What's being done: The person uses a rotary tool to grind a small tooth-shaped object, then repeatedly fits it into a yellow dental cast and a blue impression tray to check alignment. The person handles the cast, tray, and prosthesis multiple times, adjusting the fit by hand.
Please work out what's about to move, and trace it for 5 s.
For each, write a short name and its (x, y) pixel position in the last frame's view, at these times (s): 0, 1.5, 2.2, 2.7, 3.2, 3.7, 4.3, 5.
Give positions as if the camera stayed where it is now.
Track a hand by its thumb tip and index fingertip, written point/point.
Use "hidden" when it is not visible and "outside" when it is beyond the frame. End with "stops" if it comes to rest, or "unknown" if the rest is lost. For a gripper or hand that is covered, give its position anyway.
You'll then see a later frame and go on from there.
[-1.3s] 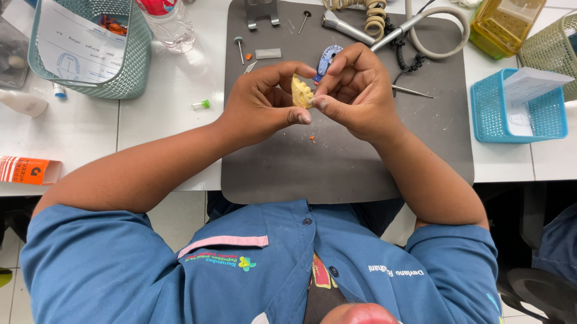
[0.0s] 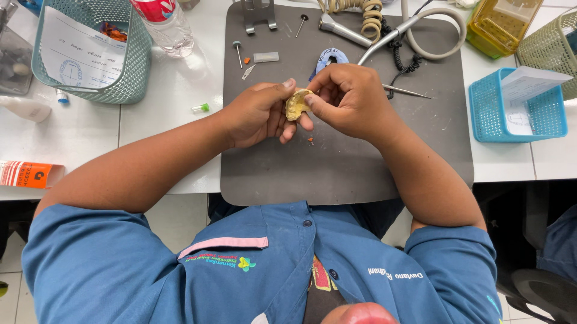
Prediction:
yellow dental cast: (298, 104) (298, 108) (297, 113) (297, 114) (297, 115) (299, 127) (298, 134) (301, 100)
small white tooth prosthesis: hidden hidden (298, 107) (300, 107) (301, 109) (300, 132) (302, 137) hidden
left hand: (290, 79)/(311, 103) (301, 112)/(317, 115) (302, 124)/(316, 115) (300, 128)/(316, 115) (301, 130)/(315, 117) (301, 145)/(321, 115) (304, 150)/(319, 119) (300, 110)/(311, 94)
right hand: (308, 98)/(313, 92) (306, 120)/(315, 104) (307, 119)/(307, 102) (305, 123)/(312, 104) (306, 125)/(315, 103) (306, 135)/(326, 122) (304, 138)/(321, 124) (307, 111)/(317, 92)

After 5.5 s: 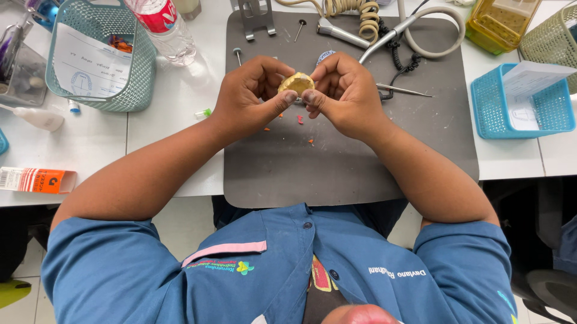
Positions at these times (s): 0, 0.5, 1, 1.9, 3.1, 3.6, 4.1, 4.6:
yellow dental cast: (297, 85) (297, 88) (294, 92) (293, 90) (288, 106) (274, 82) hidden hidden
small white tooth prosthesis: hidden hidden hidden hidden (301, 98) (306, 87) (297, 90) (287, 84)
left hand: (292, 95)/(290, 75) (294, 101)/(300, 74) (292, 102)/(299, 82) (293, 102)/(285, 68) (293, 117)/(296, 86) (275, 85)/(270, 70) (298, 95)/(298, 91) (283, 89)/(288, 86)
right hand: (306, 94)/(317, 80) (307, 97)/(315, 83) (304, 100)/(312, 86) (304, 101)/(313, 85) (304, 106)/(305, 99) (308, 94)/(311, 84) (298, 97)/(301, 89) (325, 113)/(323, 95)

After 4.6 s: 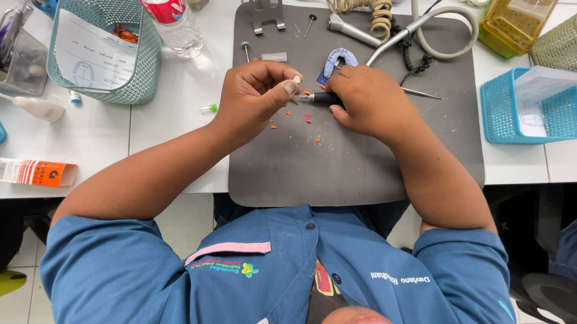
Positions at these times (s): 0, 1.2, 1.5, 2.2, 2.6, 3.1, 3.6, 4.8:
small white tooth prosthesis: (297, 79) (316, 101) (317, 104) (316, 102) (317, 102) (319, 105) (321, 106) (322, 110)
black rotary handpiece: (330, 98) (341, 100) (341, 102) (339, 101) (339, 100) (338, 105) (339, 104) (339, 110)
left hand: (292, 84)/(297, 82) (309, 107)/(314, 103) (310, 110)/(313, 107) (309, 107)/(317, 105) (310, 108)/(319, 105) (309, 111)/(320, 108) (312, 112)/(322, 108) (312, 118)/(322, 112)
right hand: (333, 110)/(332, 91) (306, 118)/(343, 106) (306, 121)/(341, 108) (307, 118)/(340, 109) (310, 118)/(338, 107) (309, 121)/(337, 108) (311, 121)/(337, 108) (311, 128)/(337, 113)

